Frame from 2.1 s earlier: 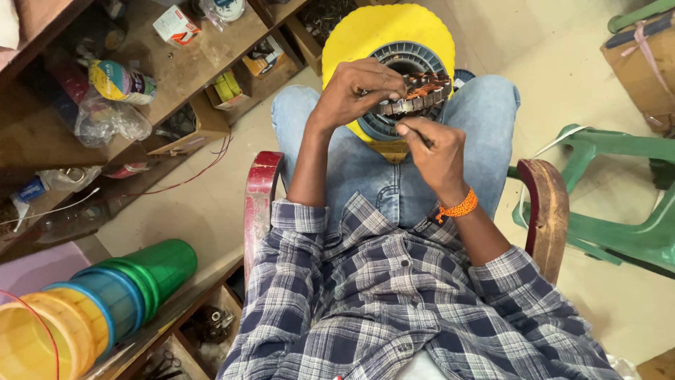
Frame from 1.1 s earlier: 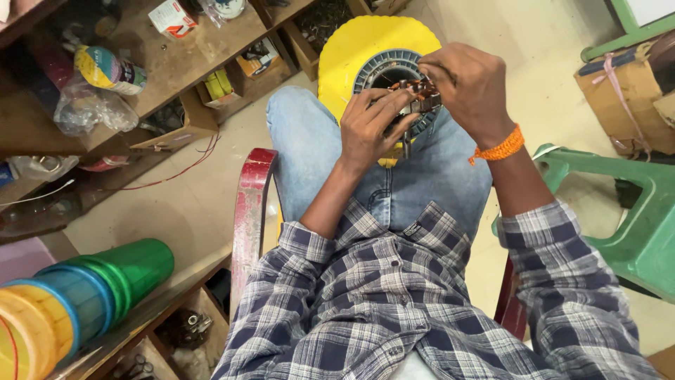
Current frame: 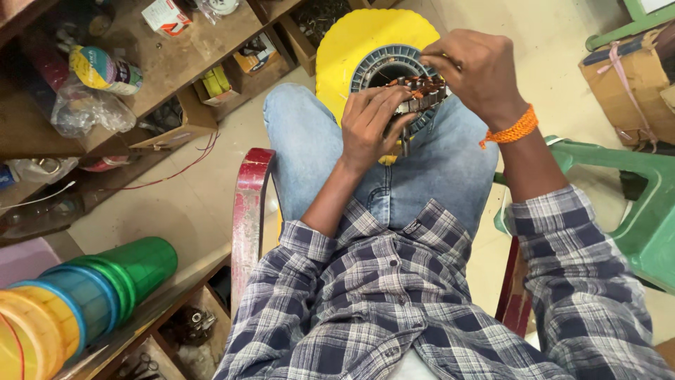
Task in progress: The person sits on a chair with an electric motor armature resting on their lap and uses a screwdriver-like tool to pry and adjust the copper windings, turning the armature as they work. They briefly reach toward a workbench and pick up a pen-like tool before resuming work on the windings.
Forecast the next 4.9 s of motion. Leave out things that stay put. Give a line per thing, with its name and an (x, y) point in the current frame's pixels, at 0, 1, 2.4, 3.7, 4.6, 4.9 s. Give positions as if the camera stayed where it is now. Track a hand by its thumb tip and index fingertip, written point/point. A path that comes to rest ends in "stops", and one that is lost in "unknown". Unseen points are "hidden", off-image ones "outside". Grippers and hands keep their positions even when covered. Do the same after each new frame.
copper-wound motor armature with shaft: (410, 97) (406, 86) (418, 79) (421, 72) (414, 75) (411, 77)
thin dark pen-like tool: (448, 61) (441, 135) (449, 45) (466, 68) (444, 93) (431, 116)
left hand: (415, 113)/(406, 89) (401, 111)/(403, 73) (419, 69)/(407, 43) (429, 92)/(423, 64) (402, 72)/(410, 62) (398, 73)/(406, 64)
right hand: (427, 57)/(433, 56) (421, 125)/(425, 130) (428, 41)/(438, 37) (448, 62)/(458, 60) (423, 85)/(426, 79) (412, 111)/(415, 113)

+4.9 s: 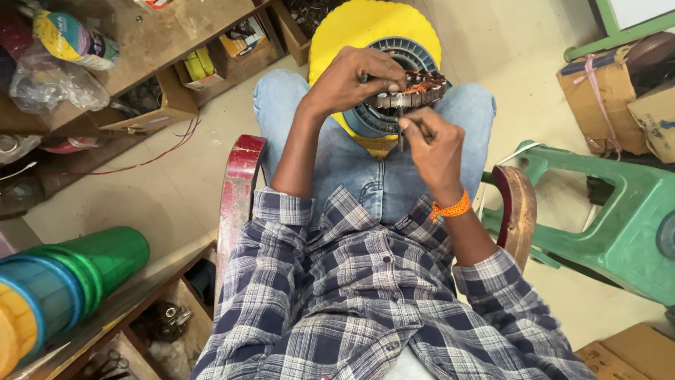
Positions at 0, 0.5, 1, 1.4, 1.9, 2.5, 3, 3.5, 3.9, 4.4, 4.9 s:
copper-wound motor armature with shaft: (406, 94) (416, 86) (416, 91) (415, 96) (420, 97) (424, 83) (406, 91) (402, 95) (411, 101) (417, 91) (410, 91)
thin dark pen-like tool: (422, 129) (499, 111) (456, 54) (442, 78) (434, 134) (495, 115) (441, 62) (431, 105) (426, 149) (493, 97) (435, 56)
left hand: (395, 90)/(402, 82) (419, 107)/(419, 76) (424, 105)/(421, 74) (417, 80)/(419, 75) (404, 93)/(413, 85) (427, 105)/(422, 78) (421, 108)/(409, 78) (397, 92)/(401, 84) (401, 116)/(406, 87) (416, 111)/(415, 85) (418, 79)/(408, 55)
right hand: (405, 123)/(408, 125) (475, 97)/(479, 100) (436, 50)/(440, 49) (419, 77)/(435, 75) (416, 126)/(417, 130) (472, 106)/(475, 104) (421, 59)/(427, 56) (411, 101)/(420, 98) (410, 140)/(411, 145) (470, 87)/(476, 90) (419, 54)/(430, 50)

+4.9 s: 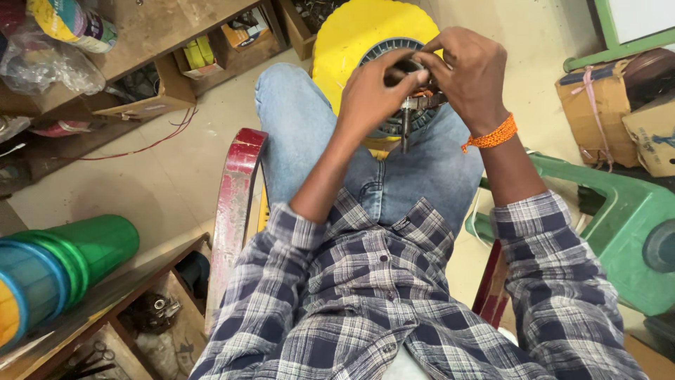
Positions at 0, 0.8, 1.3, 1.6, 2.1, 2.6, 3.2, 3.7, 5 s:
thin dark pen-like tool: (437, 58) (439, 147) (476, 91) (440, 69) (431, 123) (450, 150) (452, 67) (436, 98) (438, 74)
left hand: (418, 81)/(409, 55) (410, 126)/(415, 89) (416, 110)/(412, 86) (421, 109)/(411, 84) (403, 96)/(407, 87) (415, 129)/(414, 93) (418, 115)/(415, 81) (405, 88)/(409, 79) (421, 110)/(417, 84)
right hand: (420, 56)/(432, 52) (422, 136)/(425, 140) (451, 80)/(461, 81) (422, 68)/(428, 63) (413, 117)/(420, 116) (433, 141)/(431, 138) (431, 61)/(433, 59) (414, 90)/(425, 88) (421, 67)/(431, 70)

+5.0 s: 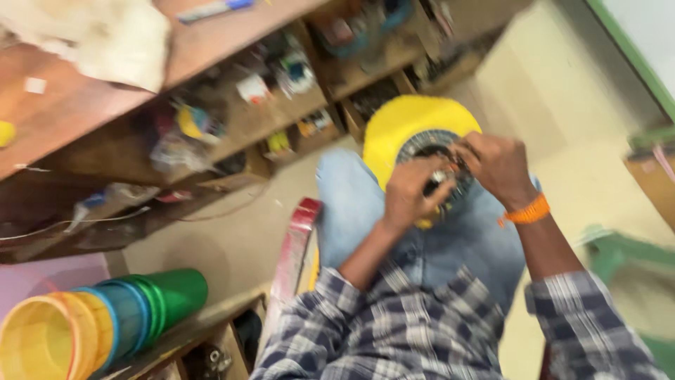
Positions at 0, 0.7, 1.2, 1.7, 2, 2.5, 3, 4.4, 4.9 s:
copper-wound motor armature with shaft: (443, 169) (448, 179) (443, 177) (454, 167) (442, 166) (435, 170) (437, 172) (416, 142) (416, 151)
thin dark pen-like tool: (467, 152) (467, 194) (457, 226) (522, 188) (469, 141) (456, 150) (448, 201) (449, 126) (446, 134)
left hand: (453, 183)/(447, 161) (431, 177)/(437, 169) (432, 175)/(437, 167) (451, 183)/(448, 162) (444, 181)/(438, 155) (436, 157)/(443, 150) (427, 166)/(431, 160) (427, 157)/(414, 123) (422, 135)/(429, 133)
right hand: (451, 147)/(461, 149) (449, 188)/(457, 190) (440, 218)/(442, 225) (503, 178)/(507, 180) (453, 137)/(460, 140) (435, 147)/(449, 145) (432, 193)/(439, 198) (426, 123)/(432, 120) (425, 129)/(433, 127)

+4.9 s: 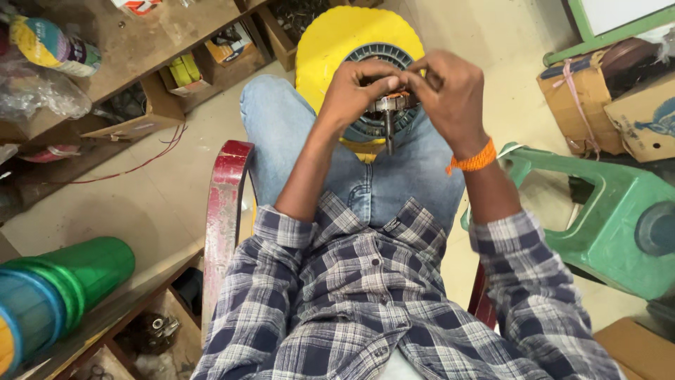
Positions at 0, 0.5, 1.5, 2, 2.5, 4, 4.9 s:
copper-wound motor armature with shaft: (391, 98) (389, 101) (392, 98) (393, 97) (391, 96) (385, 91) (391, 85)
thin dark pen-like tool: (428, 78) (399, 137) (430, 66) (427, 58) (413, 112) (411, 57) (450, 121)
left hand: (399, 79)/(406, 76) (378, 98)/(381, 89) (401, 114)/(391, 85) (404, 76)/(409, 61) (383, 84)/(387, 79) (395, 75)/(394, 56) (396, 106)/(390, 77)
right hand: (404, 73)/(414, 70) (384, 129)/(386, 132) (409, 59)/(417, 63) (409, 56)/(417, 53) (396, 107)/(404, 105) (388, 53)/(403, 47) (433, 118)/(432, 112)

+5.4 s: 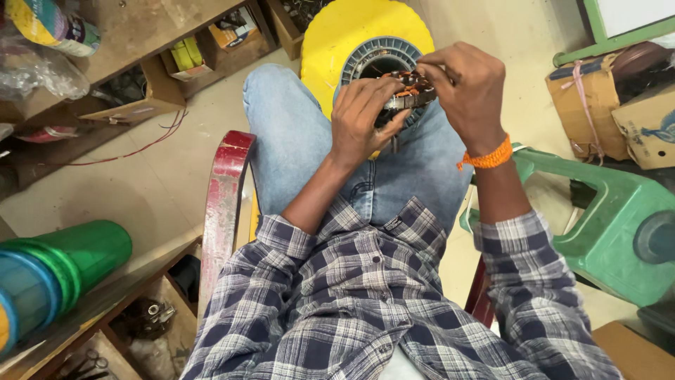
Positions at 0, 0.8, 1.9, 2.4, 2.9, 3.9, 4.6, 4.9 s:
thin dark pen-like tool: (444, 73) (407, 134) (425, 61) (410, 121) (463, 117) (412, 118) (469, 110) (445, 71)
left hand: (406, 111)/(399, 81) (388, 91)/(393, 84) (408, 90)/(391, 60) (391, 87)/(396, 78) (404, 108)/(400, 79) (387, 91)/(393, 81) (404, 107)/(401, 84) (407, 109)/(403, 84)
right hand: (423, 63)/(426, 62) (391, 128)/(399, 131) (401, 58)/(416, 55) (394, 118)/(400, 117) (443, 110)/(444, 109) (396, 112)/(403, 112) (452, 102)/(453, 100) (423, 66)/(428, 63)

